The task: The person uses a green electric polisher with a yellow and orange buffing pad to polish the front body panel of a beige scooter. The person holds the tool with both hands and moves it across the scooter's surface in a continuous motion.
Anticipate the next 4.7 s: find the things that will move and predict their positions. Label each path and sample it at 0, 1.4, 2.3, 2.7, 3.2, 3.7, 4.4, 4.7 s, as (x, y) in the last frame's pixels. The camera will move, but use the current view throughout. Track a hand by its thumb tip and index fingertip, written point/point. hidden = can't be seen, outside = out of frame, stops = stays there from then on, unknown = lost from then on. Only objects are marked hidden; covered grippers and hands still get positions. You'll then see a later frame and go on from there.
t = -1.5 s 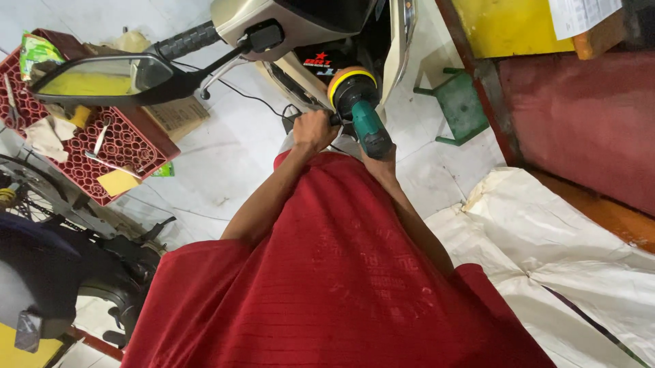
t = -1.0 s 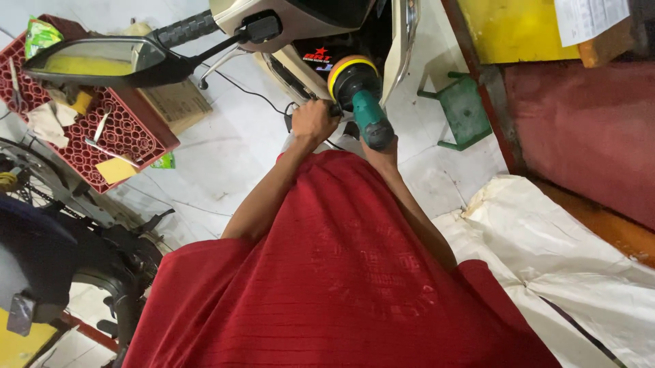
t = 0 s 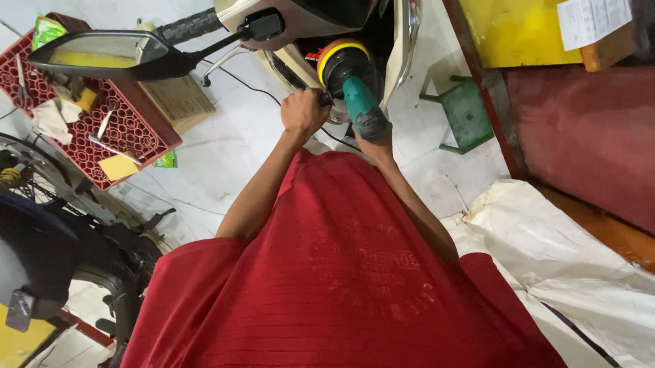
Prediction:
green electric polisher with yellow and orange pad: (353, 87) (353, 98) (349, 96) (348, 76) (351, 96) (352, 83) (375, 87) (347, 83)
left hand: (326, 104)/(322, 98) (326, 115)/(319, 112) (324, 113)/(317, 109) (319, 93)/(314, 87) (325, 110)/(318, 108) (324, 93)/(317, 92) (345, 99)/(338, 95) (321, 94)/(316, 90)
right hand: (353, 123)/(360, 120) (355, 135)/(360, 130) (352, 132)/(360, 125) (351, 112)/(358, 109) (353, 132)/(360, 128) (353, 119)/(358, 116) (367, 121)/(380, 113) (350, 120)/(357, 115)

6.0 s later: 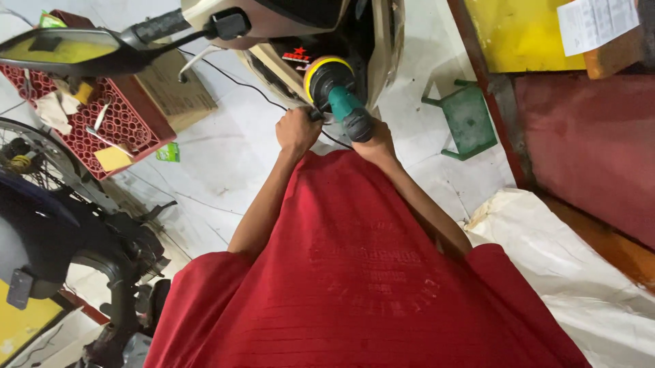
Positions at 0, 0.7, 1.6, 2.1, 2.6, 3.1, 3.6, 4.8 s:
green electric polisher with yellow and orange pad: (339, 97) (329, 100) (306, 88) (325, 88) (327, 108) (348, 83) (344, 86) (318, 82)
left hand: (320, 117)/(313, 116) (316, 123)/(309, 122) (289, 110)/(284, 104) (302, 110)/(296, 108) (310, 126)/(304, 126) (326, 103)/(316, 106) (326, 110)/(320, 107) (305, 113)/(301, 113)
right hand: (350, 132)/(356, 125) (346, 129)/(354, 118) (321, 127)/(330, 112) (342, 127)/(349, 121) (343, 133)/(350, 126) (357, 115)/(364, 111) (359, 122)/(367, 115) (345, 110)/(351, 93)

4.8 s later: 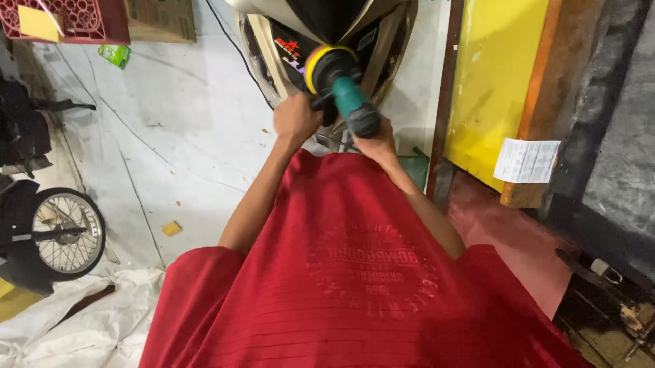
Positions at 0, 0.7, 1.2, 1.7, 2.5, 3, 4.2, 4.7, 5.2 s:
green electric polisher with yellow and orange pad: (343, 88) (366, 83) (345, 99) (351, 85) (349, 83) (322, 106) (335, 103) (353, 124) (347, 119)
left hand: (319, 109)/(313, 106) (335, 100)/(330, 92) (323, 116)/(316, 112) (325, 106)/(320, 101) (321, 107)/(316, 100) (300, 123)/(293, 124) (306, 125)/(298, 122) (325, 138)/(314, 136) (320, 139)/(309, 139)
right hand: (351, 125)/(362, 113) (364, 121)/(374, 112) (354, 134)/(360, 133) (358, 123)/(368, 116) (355, 122)/(364, 111) (333, 141)/(342, 134) (340, 139)/(349, 134) (353, 156)/(364, 146) (352, 151)/(361, 142)

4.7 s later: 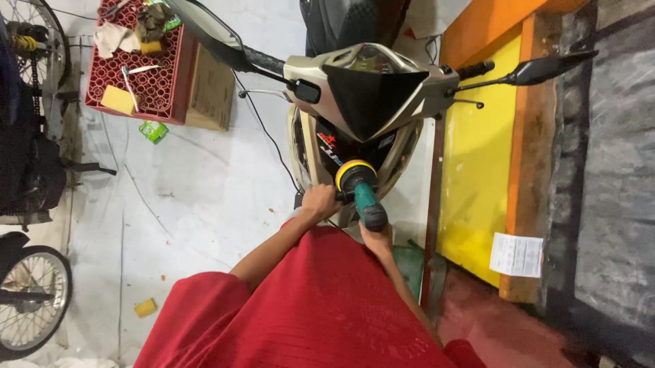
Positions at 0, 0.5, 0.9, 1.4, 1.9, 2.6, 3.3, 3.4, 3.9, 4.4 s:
green electric polisher with yellow and orange pad: (362, 193) (358, 189) (373, 190) (361, 187) (369, 184) (365, 185) (359, 179) (365, 177) (355, 170) (364, 177)
left hand: (339, 201)/(329, 199) (336, 200)/(326, 200) (347, 201)/(339, 199) (337, 199)/(327, 197) (344, 194)/(336, 190) (342, 195)/(331, 192) (339, 191)/(333, 188) (344, 188)/(340, 185) (337, 181)/(329, 181) (345, 187)/(331, 187)
right hand: (360, 220)/(368, 215) (360, 215)/(367, 210) (370, 218)/(378, 213) (361, 214)/(368, 209) (367, 211)/(376, 211) (361, 213)/(369, 207) (360, 209)/(365, 202) (366, 205)/(369, 201) (360, 200)/(364, 191) (364, 206)/(368, 199)

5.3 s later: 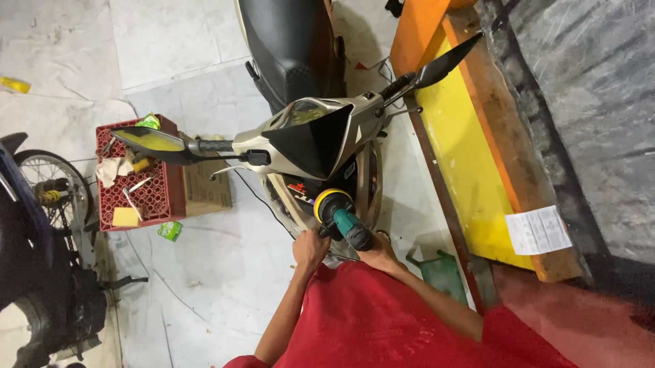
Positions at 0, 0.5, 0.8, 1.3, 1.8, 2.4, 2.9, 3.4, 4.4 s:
green electric polisher with yellow and orange pad: (342, 218) (344, 223) (341, 222) (334, 219) (333, 215) (336, 217) (321, 212) (316, 204) (339, 235)
left hand: (327, 236)/(319, 239) (324, 235)/(317, 234) (323, 234)/(316, 232) (316, 230)/(312, 227) (314, 225)/(313, 221) (318, 229)/(315, 226) (305, 225)/(301, 224) (301, 213)/(295, 212) (318, 257)/(312, 242)
right hand: (357, 244)/(359, 240) (351, 251)/(354, 246) (347, 254)/(350, 248) (340, 248)/(346, 244) (334, 243)/(343, 237) (336, 244)/(346, 231) (321, 242)/(333, 227) (317, 234)/(332, 218) (322, 252)/(321, 243)

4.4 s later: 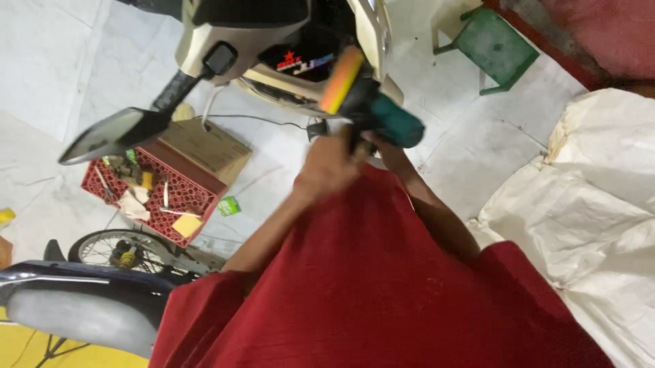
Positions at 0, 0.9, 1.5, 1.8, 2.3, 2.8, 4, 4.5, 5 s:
green electric polisher with yellow and orange pad: (368, 104) (456, 106) (460, 112) (465, 119) (477, 124) (480, 116) (372, 112) (380, 106) (377, 104)
left hand: (362, 148)/(346, 137) (462, 84)/(470, 22) (467, 89)/(476, 40) (467, 118)/(483, 52) (483, 108)/(496, 60) (485, 62)/(484, 65) (356, 130)/(345, 130) (359, 127)/(352, 119) (352, 122)/(345, 113)
right hand: (367, 133)/(360, 124) (429, 142)/(408, 147) (435, 143)/(412, 147) (447, 144)/(415, 137) (471, 136)/(429, 140) (456, 150)/(438, 147) (381, 149)/(395, 129) (379, 144)/(386, 140) (374, 140)/(380, 132)

